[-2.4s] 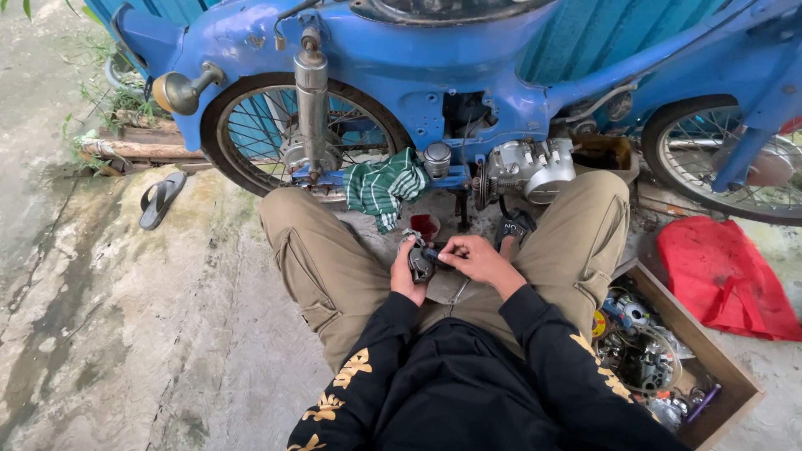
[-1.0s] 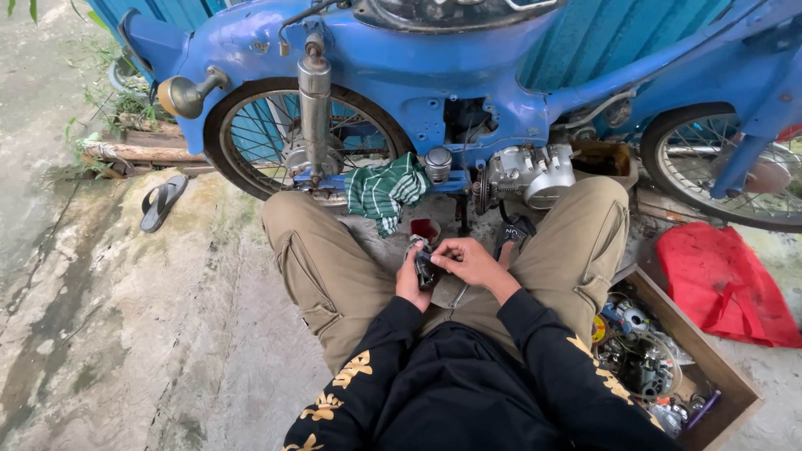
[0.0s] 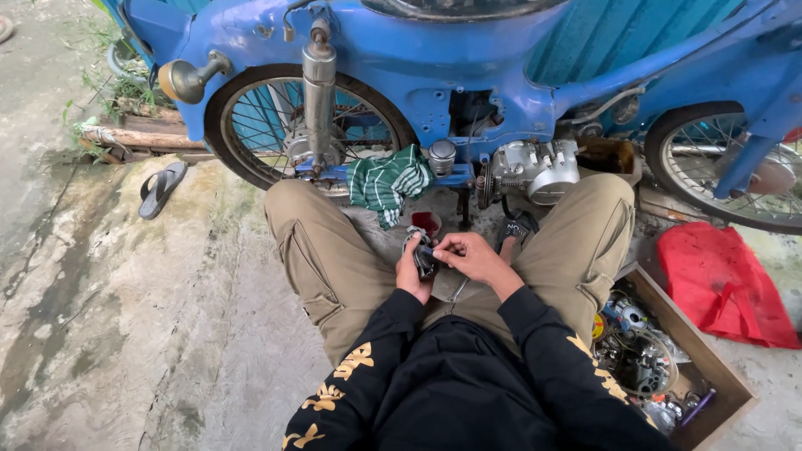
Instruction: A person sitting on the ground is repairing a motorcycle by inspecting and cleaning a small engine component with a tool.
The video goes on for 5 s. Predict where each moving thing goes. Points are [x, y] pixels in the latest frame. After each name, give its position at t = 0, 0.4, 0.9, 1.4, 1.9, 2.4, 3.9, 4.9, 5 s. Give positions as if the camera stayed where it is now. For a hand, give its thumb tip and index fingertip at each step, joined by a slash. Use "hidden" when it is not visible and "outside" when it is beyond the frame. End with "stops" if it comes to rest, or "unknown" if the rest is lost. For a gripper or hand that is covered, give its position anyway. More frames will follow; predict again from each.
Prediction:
blue-handled cleaning brush: [452, 252] [457, 255] [457, 248] [452, 251] [453, 251] [469, 244] [460, 266] stops
left hand: [417, 233]/[422, 239] [417, 233]/[420, 242] [402, 227]/[423, 226] [400, 228]/[424, 229] [404, 231]/[422, 233] [422, 226]/[435, 235] [413, 232]/[419, 244] stops
right hand: [437, 256]/[435, 252] [445, 257]/[444, 254] [439, 252]/[450, 256] [437, 249]/[450, 265] [441, 253]/[435, 242] [450, 240]/[447, 235] [440, 272]/[439, 267] stops

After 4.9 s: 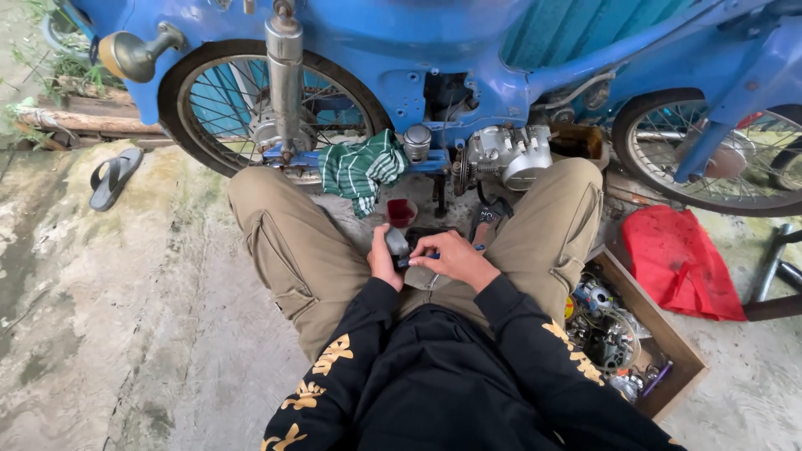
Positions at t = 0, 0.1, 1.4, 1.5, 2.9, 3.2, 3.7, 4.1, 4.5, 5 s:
small silver metal engine cover: [397, 247] [395, 247] [408, 251] [405, 251] [403, 257] [406, 254] [403, 251] [406, 251] [413, 249] [417, 249]
blue-handled cleaning brush: [434, 254] [434, 251] [441, 241] [438, 248] [437, 262] [442, 234] [441, 251] [441, 242] [441, 227] [443, 228]
left hand: [386, 221]/[388, 232] [385, 223]/[390, 234] [400, 220]/[407, 235] [395, 221]/[402, 235] [391, 226]/[395, 239] [394, 225]/[400, 239] [391, 225]/[396, 239] [394, 224]/[399, 239] [396, 222]/[402, 238] [401, 219]/[407, 237]
right hand: [414, 262]/[414, 257] [413, 256]/[413, 251] [419, 243]/[419, 237] [418, 251]/[417, 247] [420, 265]/[420, 266] [425, 237]/[424, 235] [423, 250]/[422, 249] [424, 242]/[424, 239] [422, 228]/[423, 224] [422, 228]/[420, 224]

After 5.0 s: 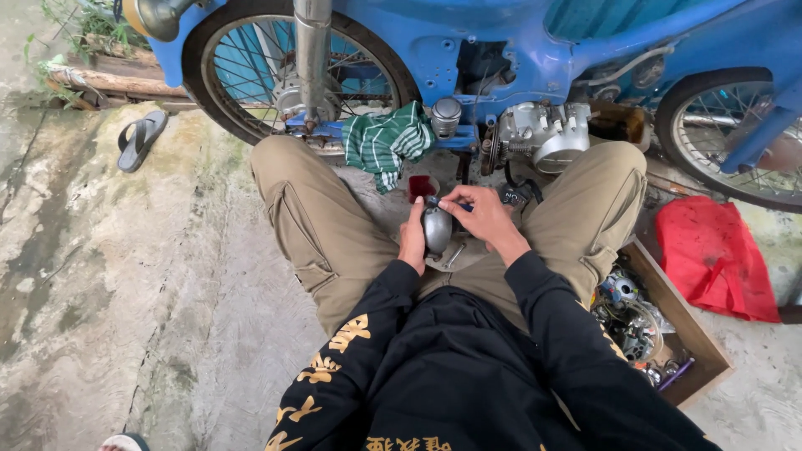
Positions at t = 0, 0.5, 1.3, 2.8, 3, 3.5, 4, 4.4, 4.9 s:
blue-handled cleaning brush: [465, 207] [472, 205] [473, 210] [482, 213] [474, 212] [467, 205] [470, 212] stops
left hand: [422, 195]/[426, 214] [420, 195]/[432, 217] [457, 231]/[436, 219] [454, 239]/[435, 214] [450, 230]/[428, 207] [451, 231]/[431, 213] [450, 234]/[431, 213] [449, 227]/[431, 215] [451, 236]/[433, 213]
right hand: [443, 206]/[442, 201] [454, 208]/[455, 204] [457, 214]/[458, 212] [467, 223]/[468, 221] [458, 224]/[460, 220] [452, 210]/[459, 210] [457, 218]/[461, 217] [454, 213]/[454, 213] [459, 218]/[462, 217]

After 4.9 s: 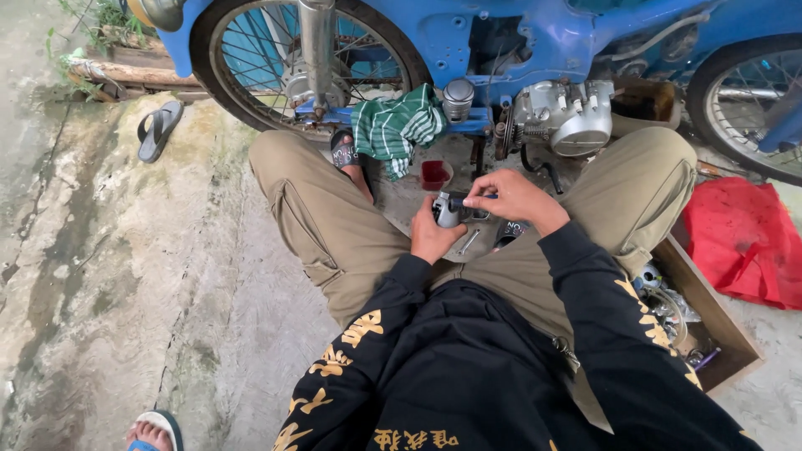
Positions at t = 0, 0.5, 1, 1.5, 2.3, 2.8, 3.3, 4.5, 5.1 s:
small silver metal engine cover: [445, 210] [441, 211] [433, 214] [426, 212] [428, 212] [428, 212] [426, 215] [439, 218] [447, 222]
blue-handled cleaning brush: [486, 198] [486, 200] [470, 221] [468, 225] [469, 217] [473, 213] [464, 229] [474, 217] [487, 219]
left hand: [463, 224]/[444, 200] [461, 223]/[438, 204] [415, 187]/[430, 202] [395, 191]/[419, 201] [401, 190]/[420, 203] [400, 190]/[420, 202] [401, 189]/[423, 201] [426, 184]/[438, 197] [437, 192]/[443, 204]
right hand: [471, 206]/[474, 205] [471, 206]/[474, 205] [448, 224]/[446, 220] [452, 225]/[453, 220] [456, 217]/[458, 213] [456, 213]/[458, 205] [445, 230]/[445, 227] [454, 215]/[456, 211] [468, 216]/[466, 212]

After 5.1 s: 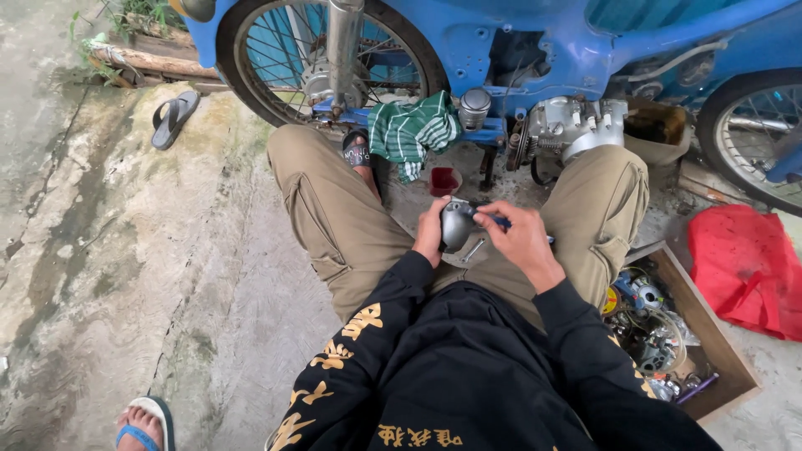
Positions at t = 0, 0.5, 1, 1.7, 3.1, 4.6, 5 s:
left hand: [448, 193]/[453, 206] [445, 190]/[449, 202] [456, 189]/[451, 203] [450, 192]/[464, 212] [439, 198]/[447, 220] [430, 198]/[446, 204] [434, 195]/[449, 203]

